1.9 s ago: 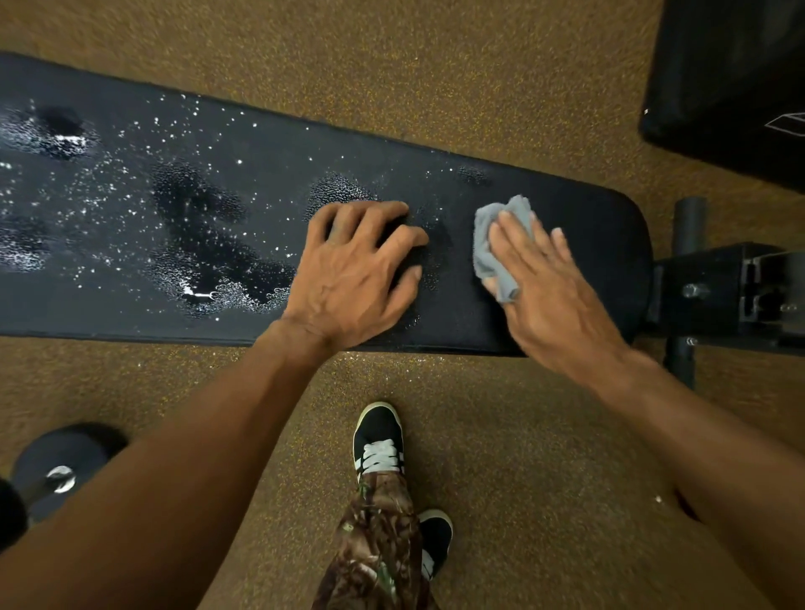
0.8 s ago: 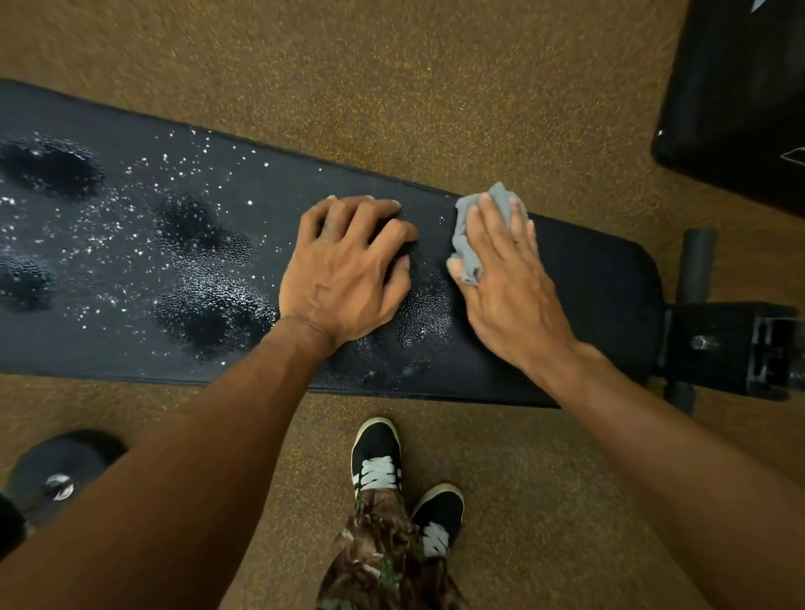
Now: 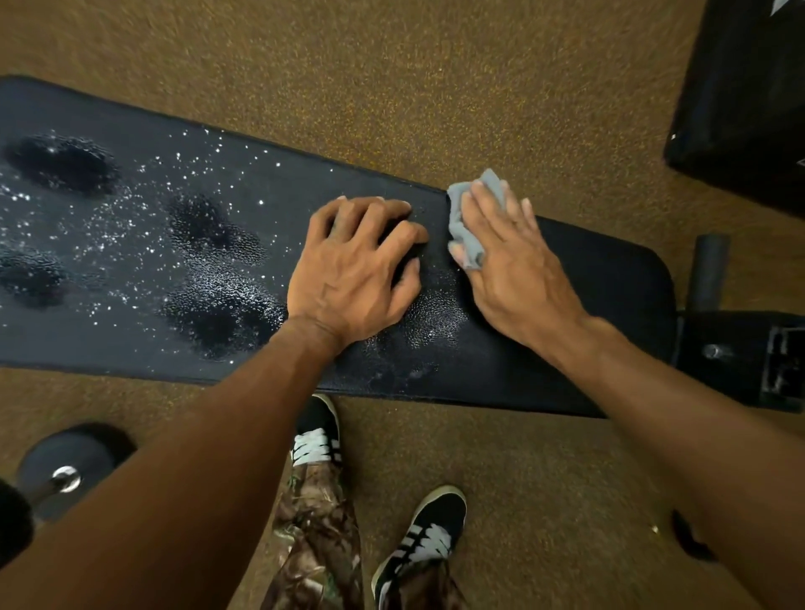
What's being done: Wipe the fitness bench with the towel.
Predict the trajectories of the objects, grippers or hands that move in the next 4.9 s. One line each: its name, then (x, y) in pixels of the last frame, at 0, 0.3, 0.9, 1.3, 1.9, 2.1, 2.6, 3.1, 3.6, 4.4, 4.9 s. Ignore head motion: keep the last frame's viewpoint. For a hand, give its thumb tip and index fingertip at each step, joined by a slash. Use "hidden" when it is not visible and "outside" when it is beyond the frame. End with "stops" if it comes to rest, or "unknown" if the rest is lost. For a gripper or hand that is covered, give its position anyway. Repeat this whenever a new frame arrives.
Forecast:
small gray towel: (477, 218) (496, 251) (473, 246) (467, 267) (479, 288) (457, 307) (474, 322) (467, 318) (447, 316) (437, 327) (409, 358)
left hand: (412, 254)/(408, 230) (412, 255)/(408, 231) (412, 255)/(410, 230) (413, 256)/(411, 232) (414, 255)/(411, 233) (413, 255)/(410, 233) (413, 256)/(410, 233) (412, 256)/(410, 232) (360, 266)/(370, 249) (352, 276)/(360, 257) (350, 277)/(359, 258)
right hand: (459, 243)/(469, 195) (489, 288)/(484, 233) (451, 287)/(458, 229) (448, 305)/(452, 251) (479, 325)/(469, 266) (446, 351)/(444, 289) (466, 367)/(462, 305) (453, 356)/(461, 294) (415, 342)/(438, 290) (411, 362)/(429, 303) (396, 401)/(400, 339)

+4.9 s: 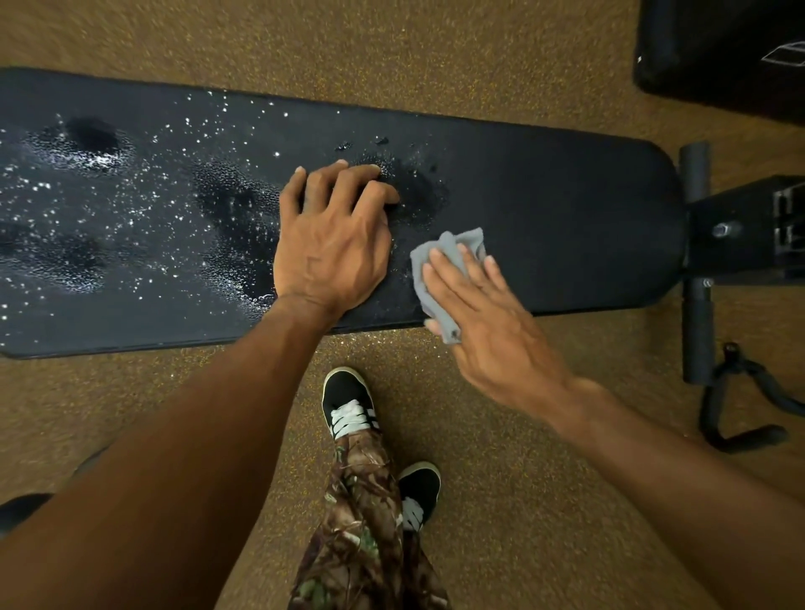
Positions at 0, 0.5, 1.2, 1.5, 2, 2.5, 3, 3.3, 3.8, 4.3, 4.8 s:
small gray towel: (445, 280) (471, 285) (461, 328) (428, 307) (437, 315) (443, 279) (429, 242) (436, 251) (428, 221) (435, 220) (445, 225)
left hand: (377, 212)/(380, 194) (376, 212)/(380, 195) (376, 209)/(379, 194) (375, 210)/(378, 194) (376, 210)/(379, 195) (368, 216)/(381, 195) (371, 211)/(380, 194) (367, 213)/(380, 194) (364, 215)/(371, 178) stops
right hand: (440, 324)/(433, 265) (477, 333)/(459, 274) (461, 372)/(448, 314) (415, 351)/(411, 289) (438, 360)/(423, 300) (444, 321)/(433, 260) (413, 279)/(416, 225) (440, 293)/(427, 230) (404, 257)/(415, 203) (415, 257)/(421, 205) (447, 260)/(434, 204)

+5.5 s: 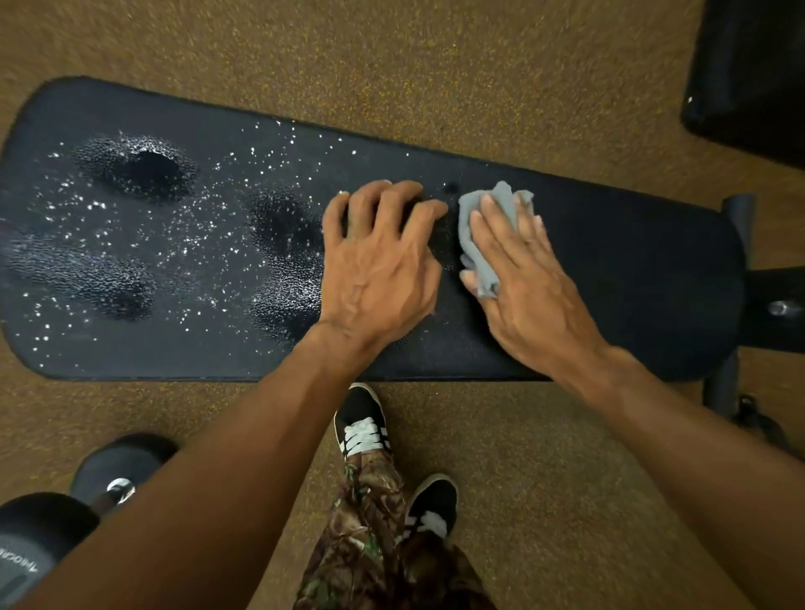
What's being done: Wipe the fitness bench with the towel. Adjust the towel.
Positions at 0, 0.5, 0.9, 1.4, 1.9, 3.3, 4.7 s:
small gray towel: (492, 234) (503, 214) (482, 207) (487, 224) (537, 187) (478, 191) (440, 204)
left hand: (418, 247)/(425, 206) (421, 209)/(424, 175) (420, 208)/(422, 175) (422, 209)/(416, 179) (394, 160)/(407, 123) (473, 95)/(452, 79) (435, 140)/(451, 154)
right hand: (467, 269)/(479, 212) (492, 250)/(492, 190) (473, 244)/(466, 188) (490, 266)/(470, 209) (570, 128)/(514, 139) (557, 99)/(464, 149) (579, 78)/(451, 162)

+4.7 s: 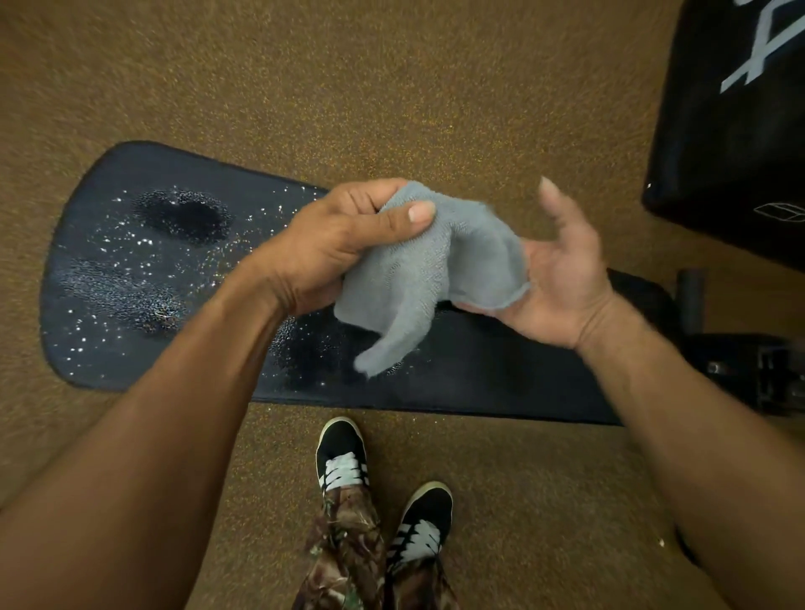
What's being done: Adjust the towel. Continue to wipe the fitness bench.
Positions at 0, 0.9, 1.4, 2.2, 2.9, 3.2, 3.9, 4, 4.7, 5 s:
small gray towel: (428, 264) (461, 267) (458, 265) (475, 239) (408, 247) (392, 239) (394, 236) (399, 258) (391, 254) (405, 262)
left hand: (426, 222)/(437, 232) (424, 212)/(421, 200) (391, 212)/(418, 206) (374, 277)/(370, 233) (343, 255)/(333, 220) (335, 258)/(332, 220) stops
right hand: (531, 185)/(439, 232) (489, 235)/(498, 221) (520, 232)/(463, 225) (461, 225)/(466, 200) (390, 283)/(377, 223) (373, 277)/(365, 222) (385, 268)/(377, 212) (402, 293)/(382, 242) (390, 292)/(375, 234) (409, 288)/(400, 229)

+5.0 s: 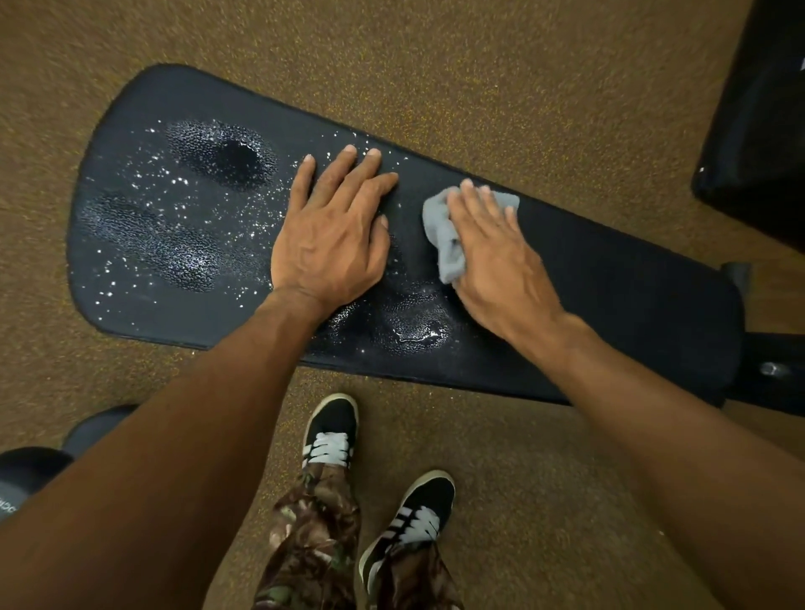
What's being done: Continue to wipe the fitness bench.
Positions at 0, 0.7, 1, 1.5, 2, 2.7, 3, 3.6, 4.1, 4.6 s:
small gray towel: (460, 228) (461, 260) (433, 276) (440, 280) (442, 280) (427, 327) (414, 300) (424, 324) (431, 331) (404, 335)
left hand: (379, 216)/(383, 171) (378, 212)/(383, 169) (367, 223)/(376, 190) (369, 236)/(371, 204) stops
right hand: (461, 256)/(458, 190) (468, 286)/(461, 220) (431, 305)/(429, 247) (439, 307)/(441, 248) (441, 307)/(448, 243) (429, 351)/(426, 294) (412, 329)/(417, 268) (412, 355)/(417, 301) (423, 362)/(425, 304) (384, 365)/(396, 305)

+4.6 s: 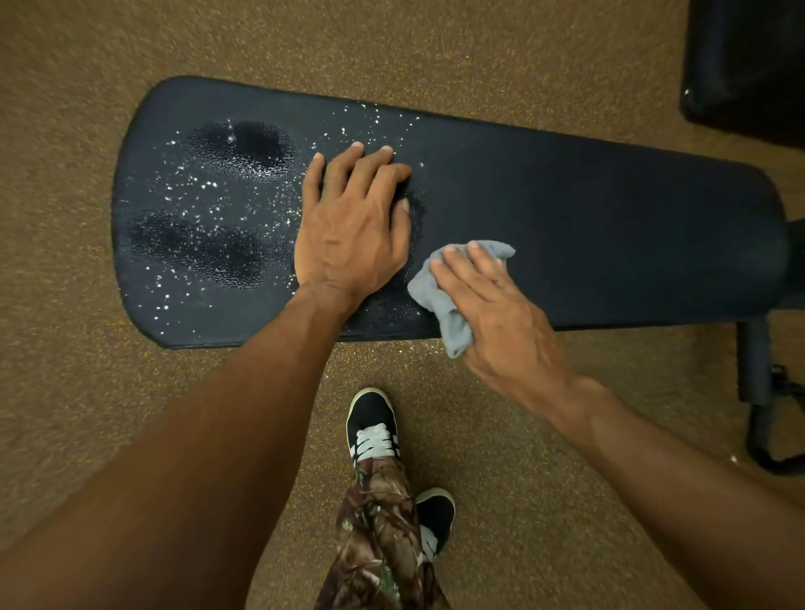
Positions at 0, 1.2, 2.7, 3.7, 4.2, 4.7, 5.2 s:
small gray towel: (454, 289) (442, 322) (377, 318) (391, 323) (401, 306) (394, 270) (396, 238)
left hand: (399, 199)/(393, 169) (398, 201)/(394, 173) (315, 232)/(316, 221) (308, 236)/(319, 220) (307, 237)/(319, 218) stops
right hand: (441, 323)/(438, 263) (435, 345)/(423, 291) (374, 338)/(360, 292) (390, 335)/(375, 308) (411, 321)/(391, 287) (403, 277)/(386, 246) (401, 248)/(389, 200)

